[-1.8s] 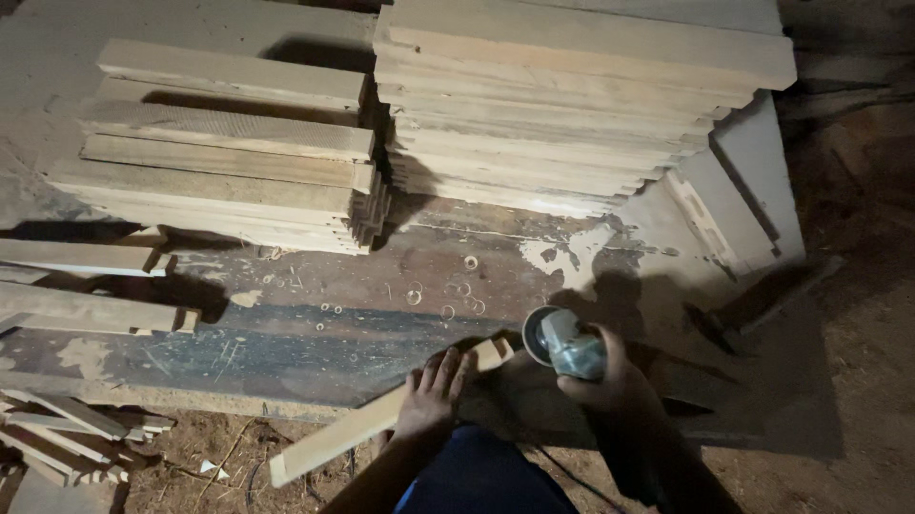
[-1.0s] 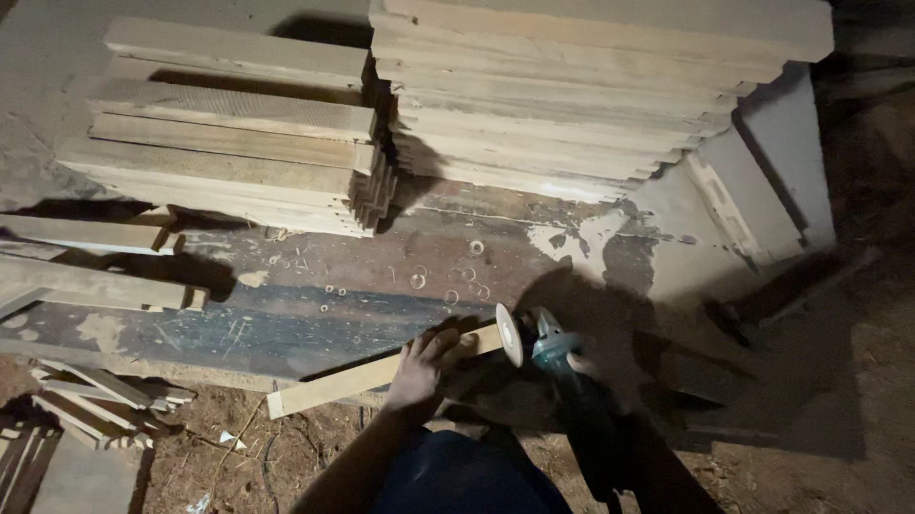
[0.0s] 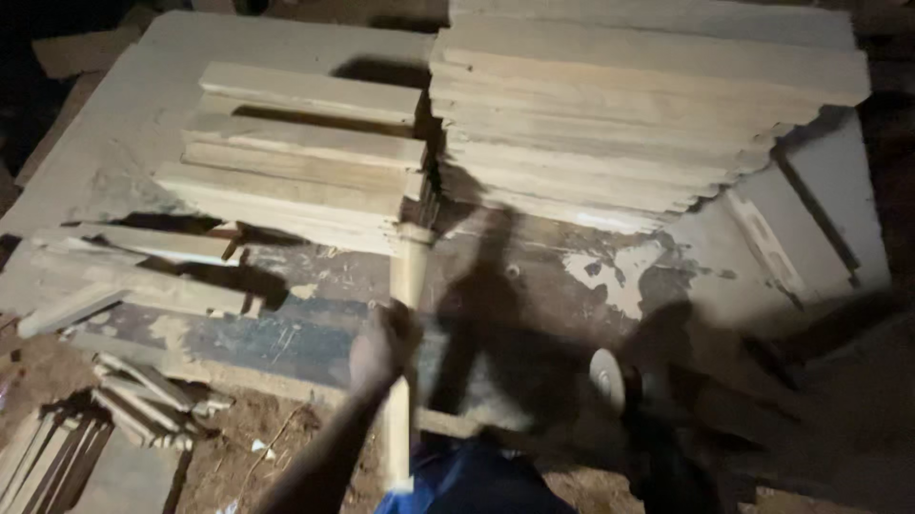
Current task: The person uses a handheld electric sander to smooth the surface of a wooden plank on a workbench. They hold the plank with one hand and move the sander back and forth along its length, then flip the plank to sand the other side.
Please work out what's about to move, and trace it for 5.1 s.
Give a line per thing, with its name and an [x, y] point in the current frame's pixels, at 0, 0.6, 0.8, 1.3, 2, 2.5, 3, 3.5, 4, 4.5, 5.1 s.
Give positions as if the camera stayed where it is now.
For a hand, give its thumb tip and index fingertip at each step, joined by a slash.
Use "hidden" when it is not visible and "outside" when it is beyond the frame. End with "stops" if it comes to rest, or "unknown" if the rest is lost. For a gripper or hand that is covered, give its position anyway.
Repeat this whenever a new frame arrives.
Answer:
notched wooden plank: [403, 357] [354, 372] [316, 357] [367, 351] [391, 382] [394, 381] [394, 383] [392, 395] stops
teal handheld electric sander: [636, 400] [629, 404] [628, 406] [601, 387] [555, 368] [549, 358] [579, 380] [551, 362] [538, 363] [531, 361] [542, 360]
left hand: [421, 327]/[405, 321] [318, 346]/[317, 349] [302, 349]/[302, 351] [414, 345]/[400, 311] [440, 374]/[435, 344] [431, 376]/[436, 348] [457, 374]/[451, 347] [458, 383]/[452, 360] [460, 381]/[452, 361] [460, 383]/[451, 359] [455, 384]/[452, 351]
right hand: [586, 373]/[591, 353] [634, 421]/[641, 400] [632, 419]/[636, 399] [598, 397]/[594, 388] [567, 371]/[548, 382] [565, 360]/[541, 373] [582, 391]/[592, 357] [547, 406]/[577, 346] [533, 406]/[562, 342] [526, 404]/[552, 343] [530, 399]/[561, 339]

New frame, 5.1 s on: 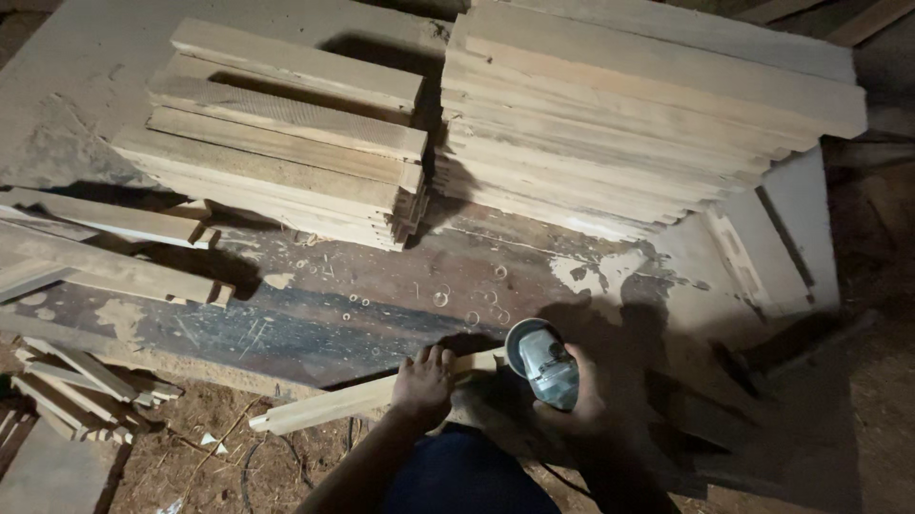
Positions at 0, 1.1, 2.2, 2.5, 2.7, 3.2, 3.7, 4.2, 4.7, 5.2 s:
teal handheld electric sander: [546, 366] [537, 362] [537, 363] [534, 364] [534, 365] [534, 364] [552, 362] [557, 356] [568, 371] [542, 354]
left hand: [449, 385]/[446, 350] [456, 384]/[447, 356] [451, 392]/[455, 360] [451, 394]/[454, 362] [450, 395]/[454, 362] [450, 395]/[455, 360] [452, 390]/[454, 361] [450, 391]/[457, 357] [449, 365]/[449, 336] [454, 375]/[449, 344]
right hand: [534, 405]/[565, 345] [530, 408]/[559, 349] [533, 407]/[560, 340] [531, 407]/[556, 342] [530, 409]/[555, 341] [530, 408]/[555, 339] [548, 405]/[576, 343] [551, 400]/[582, 339] [559, 415]/[594, 359] [538, 395]/[566, 333]

